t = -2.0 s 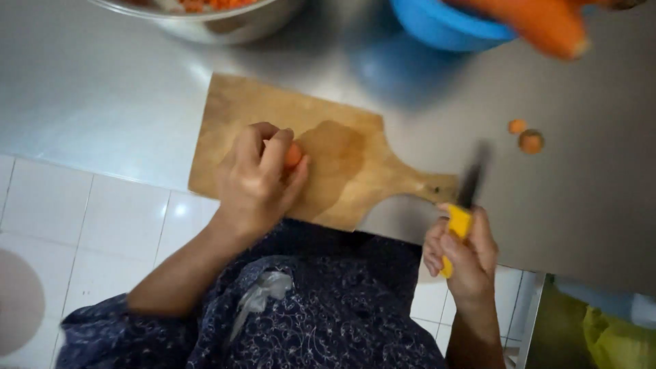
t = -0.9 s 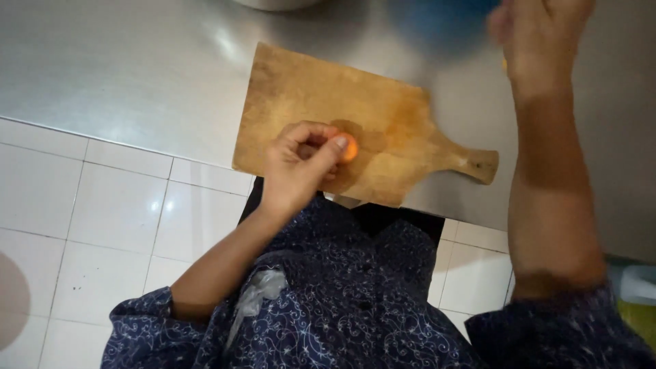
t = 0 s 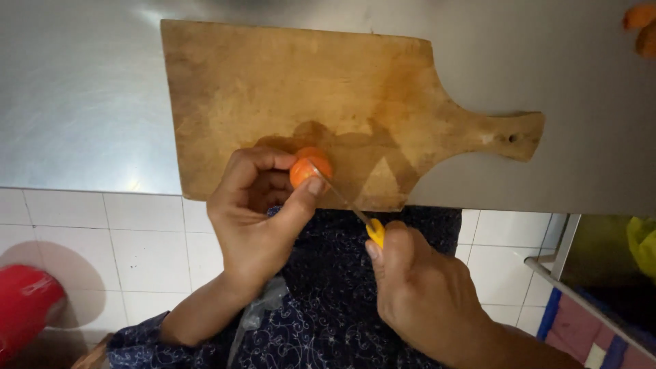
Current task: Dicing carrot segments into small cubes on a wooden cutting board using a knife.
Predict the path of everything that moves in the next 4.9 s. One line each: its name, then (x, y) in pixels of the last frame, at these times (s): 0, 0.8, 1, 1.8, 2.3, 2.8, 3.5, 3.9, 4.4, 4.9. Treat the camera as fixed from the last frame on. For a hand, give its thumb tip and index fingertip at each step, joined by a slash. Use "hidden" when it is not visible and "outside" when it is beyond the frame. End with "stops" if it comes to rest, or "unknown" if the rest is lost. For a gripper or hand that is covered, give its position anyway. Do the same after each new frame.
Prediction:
yellow-handled knife: (354, 210) (343, 216) (339, 210) (333, 191) (333, 178) (357, 187) (342, 194) (335, 178) (357, 181) (355, 212)
right hand: (370, 251)/(390, 246) (366, 248)/(391, 249) (362, 247)/(389, 248) (353, 229)/(379, 224) (354, 216)/(374, 218) (366, 229)/(391, 227) (358, 236)/(390, 231) (350, 212)/(376, 213) (365, 221)/(393, 224) (369, 253)/(399, 251)

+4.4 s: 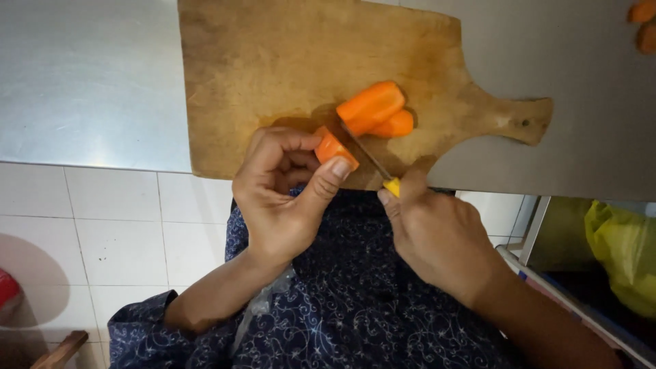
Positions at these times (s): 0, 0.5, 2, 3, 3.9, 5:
yellow-handled knife: (371, 160) (372, 190) (361, 161) (363, 177) (360, 169) (384, 202)
carrot segment: (334, 151) (331, 146) (339, 160) (337, 160) (342, 172) (334, 171)
left hand: (344, 163)/(319, 148) (341, 163)/(313, 147) (351, 172)/(330, 157) (346, 175)/(323, 157) (356, 181)/(333, 168) (351, 187)/(329, 176)
right hand: (381, 200)/(407, 204) (387, 232)/(417, 229) (376, 199)/(402, 192) (377, 219)/(409, 214) (366, 202)/(392, 206) (393, 246)/(425, 242)

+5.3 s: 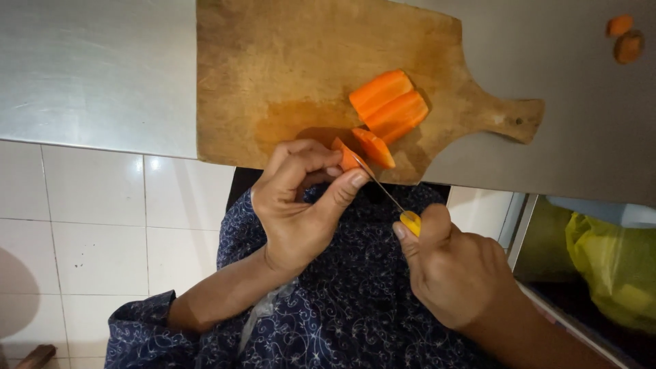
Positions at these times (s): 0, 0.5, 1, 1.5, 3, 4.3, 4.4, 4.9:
yellow-handled knife: (386, 193) (378, 184) (368, 172) (367, 164) (337, 182) (325, 164) (327, 165) (324, 158)
carrot segment: (348, 158) (351, 159) (356, 161) (366, 174) (319, 146) stops
left hand: (363, 173)/(341, 162) (362, 174)/(342, 166) (364, 172)/(343, 155) (372, 180)/(365, 155) (323, 158)/(308, 140) stops
right hand: (396, 237)/(430, 232) (388, 223)/(422, 224) (378, 211)/(409, 215) (374, 195)/(399, 190) (354, 231)/(379, 226) (345, 206)/(371, 211) (345, 206)/(370, 209) (344, 200)/(365, 202)

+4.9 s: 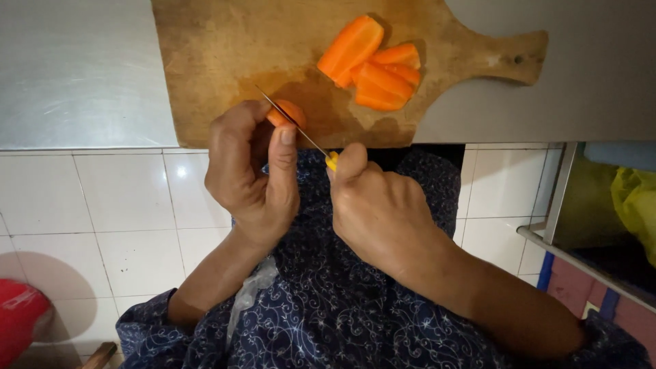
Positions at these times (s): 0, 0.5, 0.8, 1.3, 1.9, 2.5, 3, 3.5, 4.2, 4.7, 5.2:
yellow-handled knife: (302, 132) (328, 120) (389, 93) (361, 124) (347, 144) (333, 158) (331, 153) (339, 151) (346, 133) (346, 143) (369, 96)
carrot segment: (285, 115) (262, 89) (266, 83) (273, 73) (273, 73) (273, 73) (273, 73) (273, 73) (273, 73) (263, 84) (268, 101)
rounded carrot slice: hidden hidden hidden (310, 94) (323, 122) (331, 118) (331, 115) (333, 112) (299, 121) (308, 116) (351, 60)
pile of flat carrot slices: (372, 67) (372, 67) (372, 67) (372, 67) (372, 67) (372, 67) (372, 67) (372, 67) (372, 67) (372, 67) (383, 49)
left hand: (282, 128)/(269, 110) (272, 86)/(247, 68) (352, 75)/(328, 19) (318, 93)/(308, 84) (324, 133)/(304, 102) (327, 140)/(306, 113) (330, 138)/(307, 108) (337, 133)/(311, 103) (290, 131)/(274, 101) (267, 98)/(254, 62) (265, 105)/(252, 128)
right hand: (329, 173)/(352, 173) (339, 163)/(357, 158) (390, 140)/(412, 152) (371, 170)/(387, 174) (360, 186)/(380, 184) (359, 200)/(381, 193) (357, 193)/(383, 187) (355, 194)/(380, 183) (358, 170)/(382, 156) (360, 180)/(371, 179) (379, 135)/(404, 136)

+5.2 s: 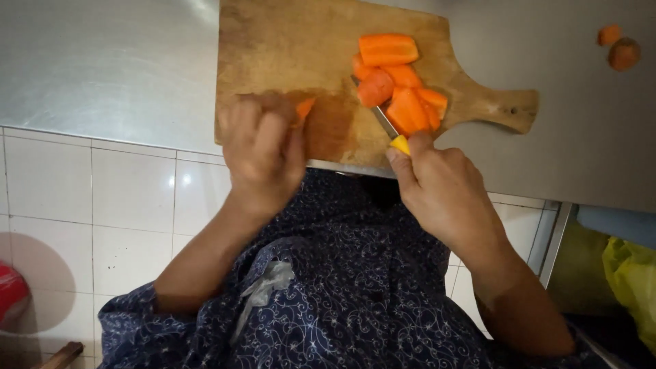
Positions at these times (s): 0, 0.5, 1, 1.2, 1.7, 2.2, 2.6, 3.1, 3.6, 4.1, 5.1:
yellow-handled knife: (385, 122) (372, 156) (366, 162) (368, 164) (361, 159) (356, 151) (353, 159) (354, 157) (397, 160) (370, 154) (361, 149)
carrot segment: (302, 110) (331, 127) (335, 131) (335, 132) (333, 130) (331, 130) (334, 131) (331, 131) (340, 140) (335, 139) (331, 139)
left hand: (300, 112)/(286, 129) (331, 145)/(329, 134) (330, 149)/(331, 137) (329, 148)/(332, 138) (325, 146)/(324, 146) (321, 144)/(316, 150) (322, 147)/(318, 150) (316, 150)/(312, 149) (337, 148)/(350, 123) (336, 148)/(323, 125) (330, 148)/(318, 131)
right hand: (390, 155)/(412, 161) (378, 196)/(392, 198) (372, 202)/(392, 206) (372, 202)/(395, 201) (367, 198)/(391, 199) (360, 188)/(385, 191) (363, 195)/(388, 194) (362, 195)/(384, 194) (399, 198)/(417, 202) (373, 191)/(391, 193) (370, 188)/(394, 189)

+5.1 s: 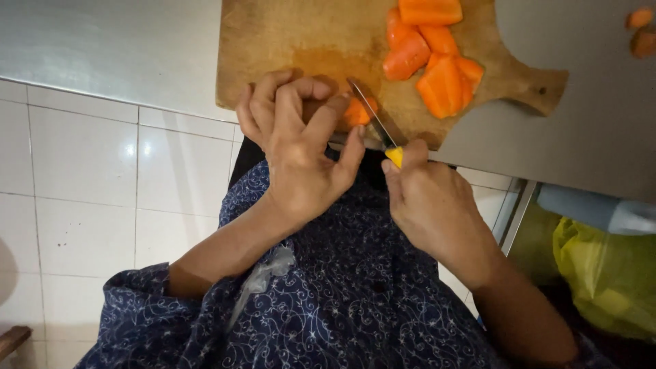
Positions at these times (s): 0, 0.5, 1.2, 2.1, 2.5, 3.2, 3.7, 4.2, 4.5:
yellow-handled knife: (378, 125) (377, 138) (373, 136) (400, 137) (367, 147) (296, 160) (463, 214) (552, 230) (547, 227)
diced carrot cubes: hidden hidden hidden (364, 110) (364, 110) (306, 181) (281, 203) hidden hidden
left hand: (360, 122)/(345, 101) (355, 120)/(342, 105) (353, 124)/(332, 103) (330, 110)/(326, 89) (338, 163)/(356, 182) (333, 141)/(347, 151) (306, 150)/(339, 163) outside outside
right hand: (387, 168)/(411, 169) (383, 180)/(406, 184) (377, 179)/(401, 182) (408, 171)/(429, 173) (394, 156)/(381, 125) (344, 159)/(313, 117) (418, 197)/(408, 174) (480, 219)/(482, 209) (489, 215)/(478, 215)

